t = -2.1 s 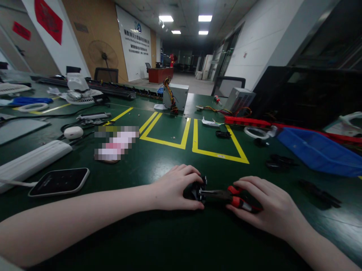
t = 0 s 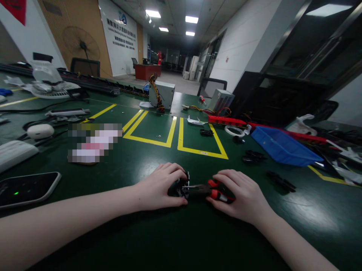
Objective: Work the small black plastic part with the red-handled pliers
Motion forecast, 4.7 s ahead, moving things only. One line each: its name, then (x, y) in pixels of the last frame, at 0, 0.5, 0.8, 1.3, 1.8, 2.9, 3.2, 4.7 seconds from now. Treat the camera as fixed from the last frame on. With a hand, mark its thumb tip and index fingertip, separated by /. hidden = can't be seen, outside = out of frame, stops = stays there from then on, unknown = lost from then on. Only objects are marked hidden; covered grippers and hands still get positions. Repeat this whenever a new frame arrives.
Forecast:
left hand: (187, 203)/(189, 182) (189, 202)/(189, 182) (189, 203)/(190, 180) (189, 201)/(192, 173) (187, 203)/(191, 167) (190, 201)/(189, 170) (190, 200)/(189, 168) (190, 201)/(192, 173)

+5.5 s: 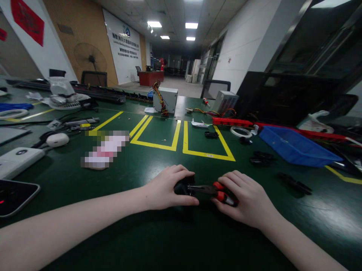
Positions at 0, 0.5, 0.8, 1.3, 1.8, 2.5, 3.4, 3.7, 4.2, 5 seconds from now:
red-handled needle-nose pliers: (216, 192) (218, 190) (218, 191) (216, 192) (217, 193) (217, 193) (219, 192) (220, 192) (223, 186) (224, 185)
left hand: (198, 204)/(196, 175) (196, 204)/(196, 172) (196, 204)/(197, 171) (196, 203)/(197, 171) (196, 205)/(198, 173) (198, 206)/(197, 172) (191, 203)/(196, 190) (190, 200)/(194, 189) (188, 197)/(195, 188) (186, 190)/(195, 183)
right hand: (215, 196)/(218, 185) (217, 194)/(219, 181) (217, 196)/(220, 183) (215, 196)/(218, 183) (218, 195)/(220, 183) (217, 196)/(218, 184) (221, 194)/(222, 182) (222, 194)/(223, 181) (227, 189)/(226, 174) (227, 188)/(227, 173)

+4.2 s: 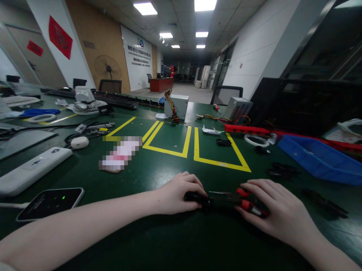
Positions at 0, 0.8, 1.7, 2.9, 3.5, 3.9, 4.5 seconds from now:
left hand: (200, 209)/(208, 199) (198, 201)/(208, 194) (199, 199)/(206, 192) (204, 204)/(212, 186) (204, 202)/(209, 190) (205, 203)/(210, 190) (203, 204)/(212, 187)
right hand: (242, 204)/(241, 187) (242, 202)/(243, 186) (237, 204)/(239, 190) (239, 204)/(238, 192) (232, 205)/(232, 190) (237, 203)/(237, 190) (237, 204)/(237, 193)

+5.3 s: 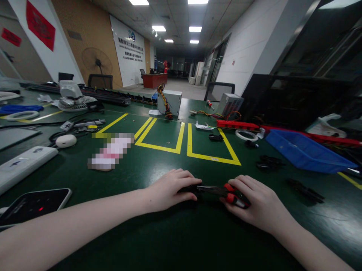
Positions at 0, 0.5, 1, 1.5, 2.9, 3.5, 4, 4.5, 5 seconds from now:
right hand: (228, 197)/(228, 187) (229, 194)/(229, 184) (226, 198)/(226, 189) (224, 198)/(224, 191) (227, 198)/(227, 188) (229, 197)/(228, 186) (228, 200)/(227, 190) (227, 200)/(227, 189) (237, 190)/(230, 178)

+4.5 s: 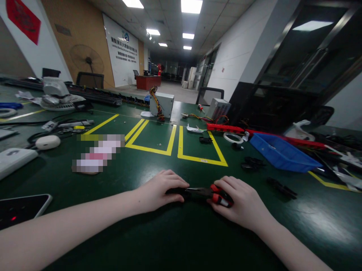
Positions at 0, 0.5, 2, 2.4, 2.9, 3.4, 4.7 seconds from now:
red-handled needle-nose pliers: (212, 194) (214, 190) (214, 183) (211, 182) (212, 183) (213, 185) (209, 190)
left hand: (183, 199)/(192, 188) (177, 195)/(192, 189) (184, 205)/(188, 195) (184, 203)/(189, 194) (182, 205)/(187, 194) (187, 205)/(186, 173) (183, 201)/(186, 170)
right hand: (213, 199)/(213, 189) (222, 189)/(216, 178) (219, 184)/(217, 172) (224, 188)/(216, 174) (216, 191)/(217, 173) (216, 193)/(220, 175) (213, 196)/(213, 175)

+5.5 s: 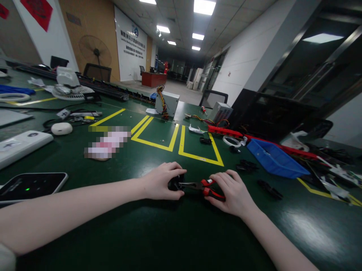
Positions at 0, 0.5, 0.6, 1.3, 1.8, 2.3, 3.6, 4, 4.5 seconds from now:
left hand: (181, 194)/(189, 172) (182, 200)/(191, 174) (183, 199)/(191, 174) (184, 200)/(192, 175) (184, 197)/(193, 175) (184, 198)/(194, 172) (184, 201)/(194, 174) (183, 200)/(193, 172) (184, 205)/(186, 173)

